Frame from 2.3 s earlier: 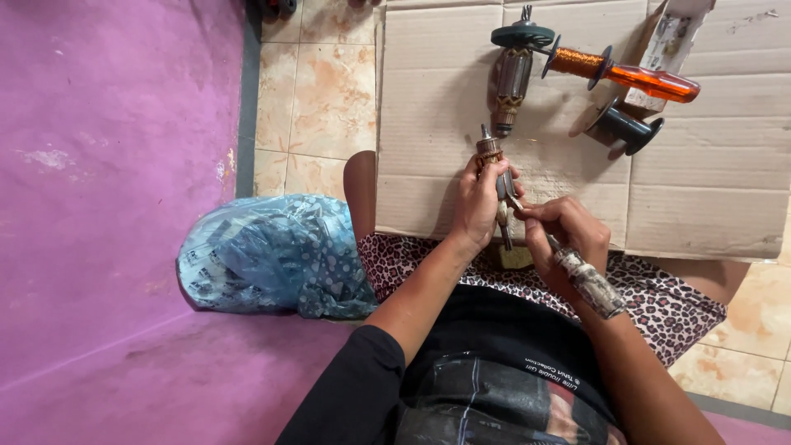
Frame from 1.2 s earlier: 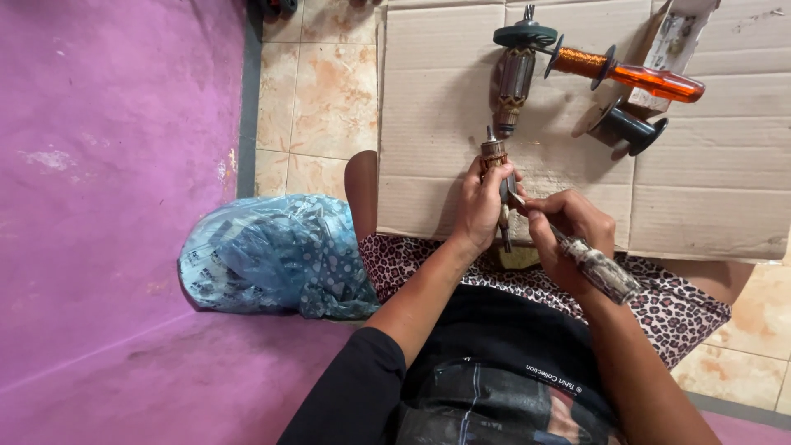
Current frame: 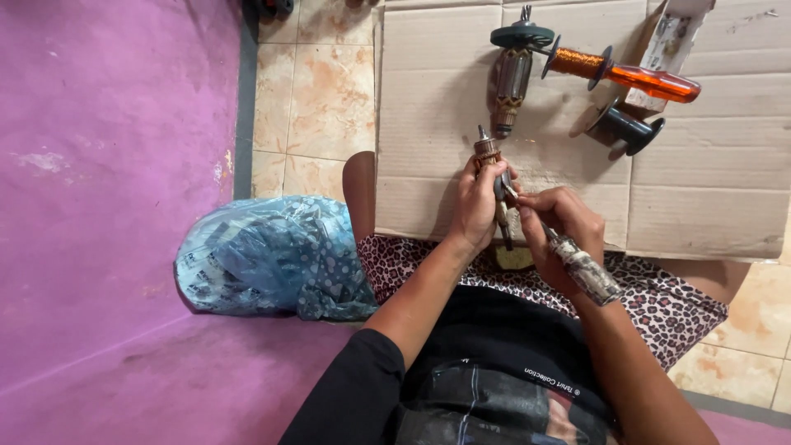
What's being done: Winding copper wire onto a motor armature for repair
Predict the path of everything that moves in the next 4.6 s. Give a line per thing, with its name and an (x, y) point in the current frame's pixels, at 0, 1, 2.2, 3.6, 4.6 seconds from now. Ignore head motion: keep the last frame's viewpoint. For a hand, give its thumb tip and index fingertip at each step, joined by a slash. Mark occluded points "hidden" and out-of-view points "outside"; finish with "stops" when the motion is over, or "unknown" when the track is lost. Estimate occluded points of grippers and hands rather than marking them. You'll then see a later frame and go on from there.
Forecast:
screwdriver with worn gray handle: (562, 247) (568, 254) (569, 253) (583, 251) (573, 260)
right hand: (525, 205)/(526, 205) (530, 211)/(533, 215) (526, 213)/(526, 213) (542, 208)/(540, 212) (526, 218)/(527, 219)

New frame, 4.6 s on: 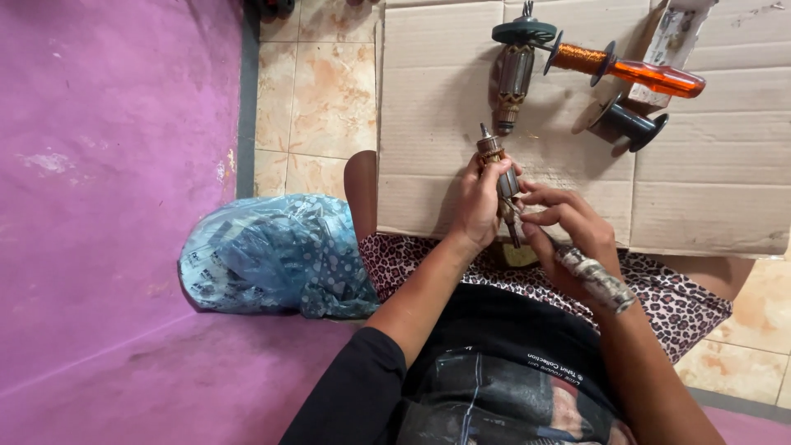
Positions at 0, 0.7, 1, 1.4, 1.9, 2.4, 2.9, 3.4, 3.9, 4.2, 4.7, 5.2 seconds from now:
small copper-wound motor armature: (502, 182) (463, 182) (485, 196) (501, 212) (509, 217) (507, 214) (507, 203) (504, 186) (501, 180) (503, 193) (512, 208) (519, 200)
screwdriver with worn gray handle: (572, 257) (576, 160) (581, 144) stops
thin copper wire strand: hidden hidden hidden (555, 147) (566, 144) (578, 142) (570, 148) (565, 148) (532, 195) (580, 148) (582, 150) (562, 147)
left hand: (506, 154)/(506, 154) (464, 156)/(463, 156) (503, 173)/(499, 170) (512, 200)/(522, 185) (504, 199)/(518, 185) (521, 239)/(531, 190) (515, 202)/(518, 167) (507, 182)/(508, 154) (476, 165)/(501, 158) (472, 173)/(514, 169) (496, 180)/(528, 187) (515, 179)/(537, 180)
right hand: (526, 217)/(526, 217) (554, 196)/(581, 160) (566, 191)/(570, 144) (526, 192)/(521, 179) (533, 186)/(548, 189) (541, 208)/(557, 207) (541, 205)/(537, 198) (527, 211)/(525, 212) (511, 221)/(521, 215) (518, 216)/(532, 217) (535, 207)/(542, 207) (538, 183)/(554, 181)

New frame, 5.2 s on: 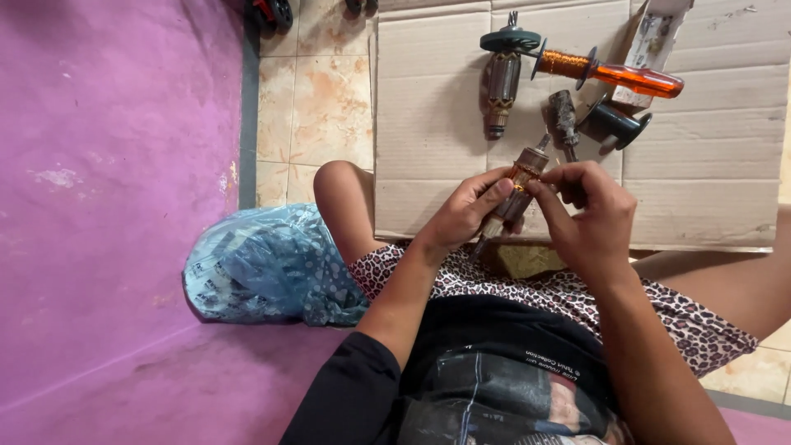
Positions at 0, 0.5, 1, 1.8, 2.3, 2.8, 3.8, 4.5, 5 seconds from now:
small copper-wound motor armature: (513, 200) (507, 191) (505, 183) (496, 171) (492, 171) (494, 169) (507, 182) (503, 191) (504, 191)
left hand: (508, 180)/(529, 180) (501, 174)/(518, 152) (495, 180)/(503, 155) (485, 164)/(506, 156) (508, 176)/(508, 155) (483, 155)/(497, 151) (500, 162)/(515, 157) (517, 199)/(526, 173) (515, 201)/(521, 165)
right hand: (530, 183)/(546, 180) (522, 178)/(533, 174) (523, 179)/(521, 175) (498, 200)/(504, 211) (512, 200)/(507, 200) (502, 208)/(500, 208) (521, 192)/(530, 190) (532, 183)/(533, 181) (529, 181)/(536, 174)

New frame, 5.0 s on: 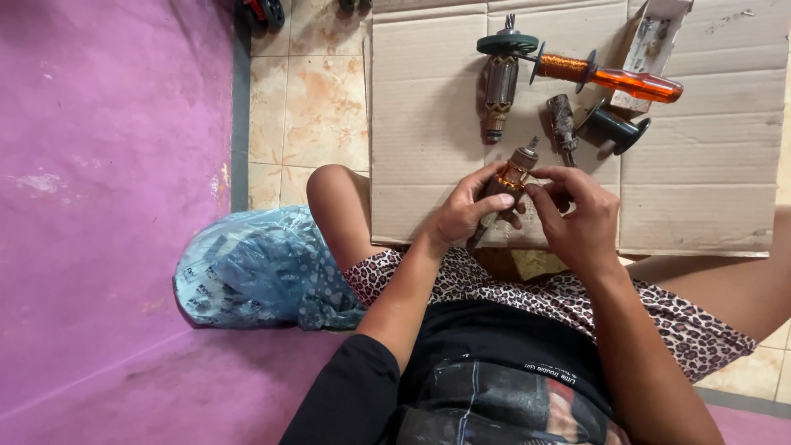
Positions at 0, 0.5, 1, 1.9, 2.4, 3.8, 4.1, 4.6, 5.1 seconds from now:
small copper-wound motor armature: (503, 194) (495, 197) (492, 187) (486, 190) (481, 193) (495, 193) (497, 194) (496, 202) (497, 201)
left hand: (515, 204)/(520, 167) (494, 180)/(512, 171) (485, 174)/(503, 159) (504, 215)/(497, 167) (493, 216)/(494, 161) (501, 218)/(501, 170) (501, 221)/(501, 172) (501, 231)/(511, 176) (496, 228)/(508, 178)
right hand: (529, 184)/(536, 177) (516, 200)/(515, 198) (502, 211)/(502, 211) (499, 216)/(501, 225) (496, 218)/(495, 221) (511, 209)/(515, 211) stops

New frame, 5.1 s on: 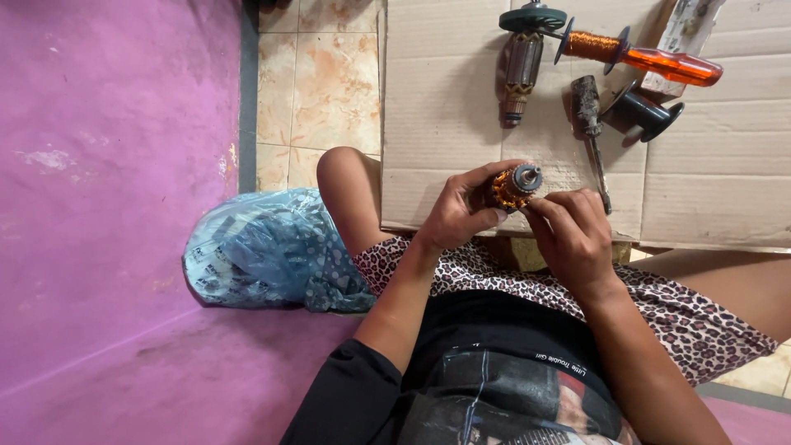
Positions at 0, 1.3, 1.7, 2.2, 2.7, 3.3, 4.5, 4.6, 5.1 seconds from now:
small copper-wound motor armature: (509, 189) (513, 188) (514, 191) (520, 195) (530, 191) (519, 186) (507, 192) (506, 195) (502, 201)
left hand: (507, 218)/(521, 166) (515, 212)/(516, 148) (517, 218)/(523, 150) (522, 224)/(531, 152) (534, 217)/(528, 156) (533, 204)/(508, 162) (514, 220)/(524, 168) (520, 220)/(527, 171) (514, 223)/(521, 191)
right hand: (528, 202)/(531, 202) (536, 195)/(540, 195) (539, 193)/(552, 200) (553, 184)/(552, 198) (559, 182)/(558, 191) (544, 196)/(542, 189) (526, 202)/(531, 197) (528, 204)/(531, 202) (533, 205)/(533, 201)

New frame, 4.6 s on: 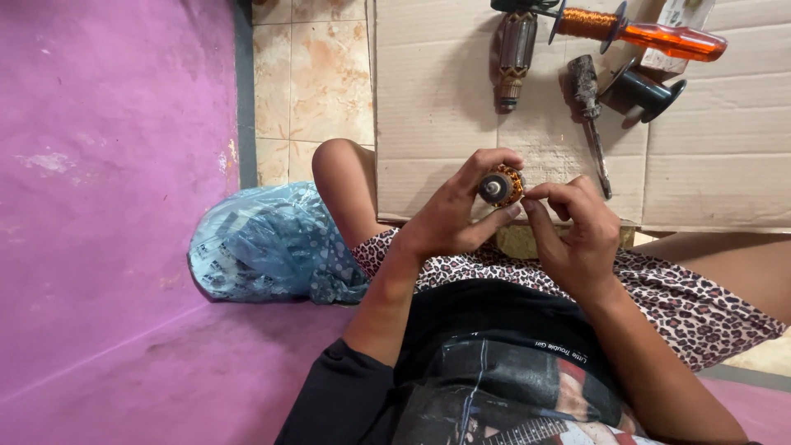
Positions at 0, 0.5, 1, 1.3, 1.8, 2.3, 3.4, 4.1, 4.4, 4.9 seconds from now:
small copper-wound motor armature: (503, 185) (499, 191) (500, 192) (496, 195) (498, 194) (499, 190) (505, 193) (519, 202) (516, 200) (513, 193)
left hand: (519, 211)/(524, 160) (512, 213)/(519, 181) (513, 213)/(514, 183) (510, 216)/(514, 186) (512, 214)/(514, 186) (513, 211)/(509, 182) (519, 221)/(513, 174) (514, 197)/(538, 177) (509, 190)/(538, 174) (504, 186)/(527, 164)
right hand: (526, 194)/(529, 192) (532, 195)/(532, 190) (538, 192)/(527, 192) (538, 190)/(522, 191) (536, 185)/(525, 187) (529, 187)/(523, 186) (533, 195)/(528, 192) (545, 198)/(543, 192) (546, 199)/(542, 190) (538, 204)/(536, 196)

